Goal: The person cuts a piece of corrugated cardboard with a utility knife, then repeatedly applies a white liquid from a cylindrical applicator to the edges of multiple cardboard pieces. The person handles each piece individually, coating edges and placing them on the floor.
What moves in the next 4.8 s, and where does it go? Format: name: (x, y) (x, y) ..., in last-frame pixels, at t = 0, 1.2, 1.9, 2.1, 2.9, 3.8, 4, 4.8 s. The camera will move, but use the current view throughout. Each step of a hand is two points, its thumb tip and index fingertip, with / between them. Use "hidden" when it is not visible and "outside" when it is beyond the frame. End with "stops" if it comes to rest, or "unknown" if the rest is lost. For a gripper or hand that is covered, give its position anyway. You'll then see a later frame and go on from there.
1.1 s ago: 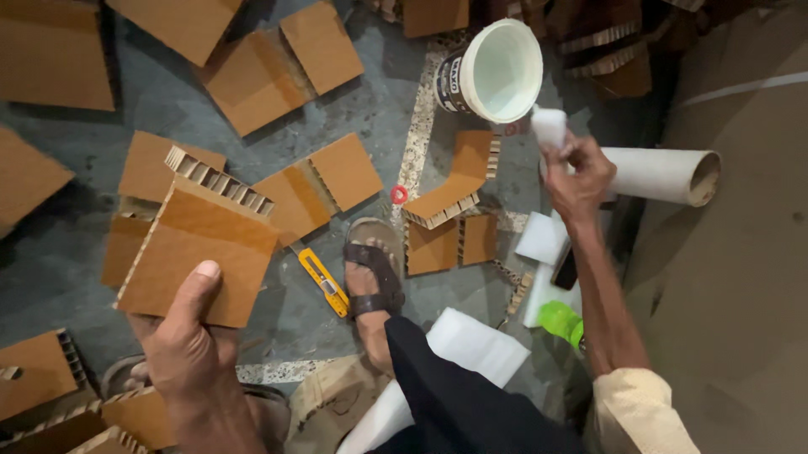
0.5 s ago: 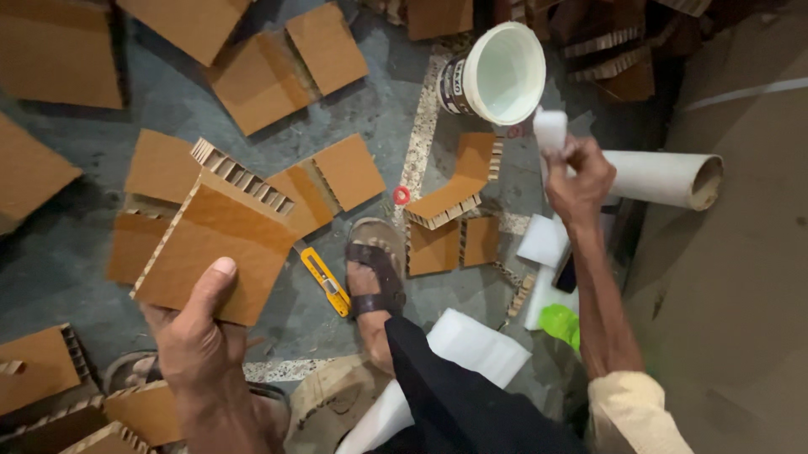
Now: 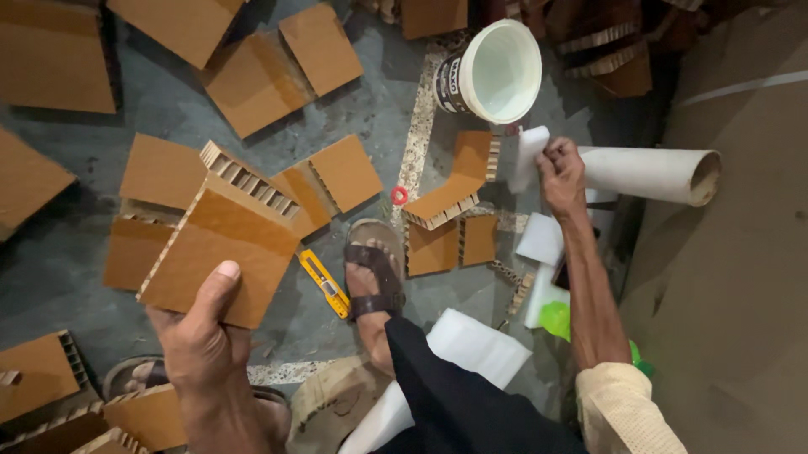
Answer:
white foam applicator: (529, 158) (505, 148) stops
folded honeycomb cardboard piece: (222, 240) (309, 235) (232, 289) (252, 294) (249, 293) (249, 293) (249, 293) (264, 277)
thin yellow rubber band: hidden hidden hidden hidden hidden (238, 362) (250, 351) (273, 310)
left hand: (227, 270)/(188, 232) (276, 292)/(259, 257) (267, 312)/(175, 321) (274, 318)/(194, 323) (272, 321)/(174, 347) (169, 382)/(173, 358) (167, 384)/(153, 329) (252, 322)/(210, 306)
right hand: (537, 157)/(546, 152) (362, 233)/(353, 209) (277, 317)/(263, 280) (315, 307)/(278, 286) (380, 210)/(385, 211) (295, 311)/(291, 305) (315, 306)/(276, 285) (291, 298)/(293, 281)

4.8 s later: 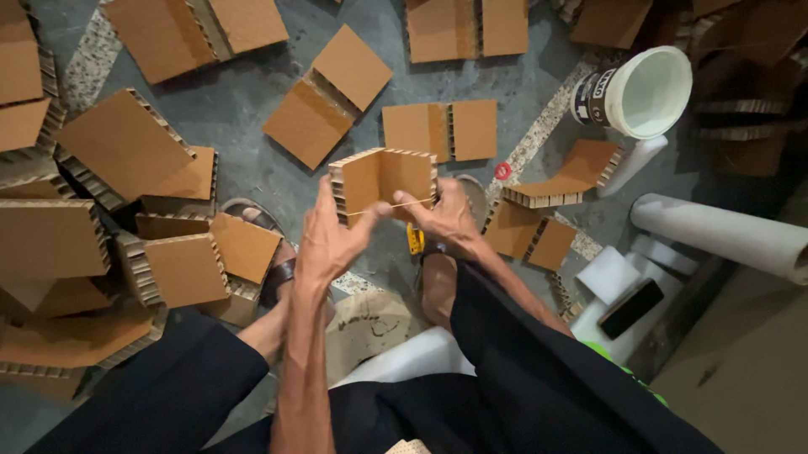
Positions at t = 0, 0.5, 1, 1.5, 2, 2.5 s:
thin yellow rubber band: (385, 207) (384, 211) (394, 167) hidden hidden hidden
folded honeycomb cardboard piece: (327, 96) (327, 96) (327, 96) (327, 96) (317, 107) (334, 145)
left hand: (373, 204)/(343, 178) (363, 207)/(333, 175) (317, 182)/(263, 153) (312, 145)/(271, 116) (288, 137)/(278, 118) (291, 152)/(297, 132)
right hand: (402, 204)/(405, 195) (393, 199)/(397, 189) (429, 159)/(438, 154) (385, 92)/(383, 34) (360, 123)/(357, 97) (371, 186)/(364, 153)

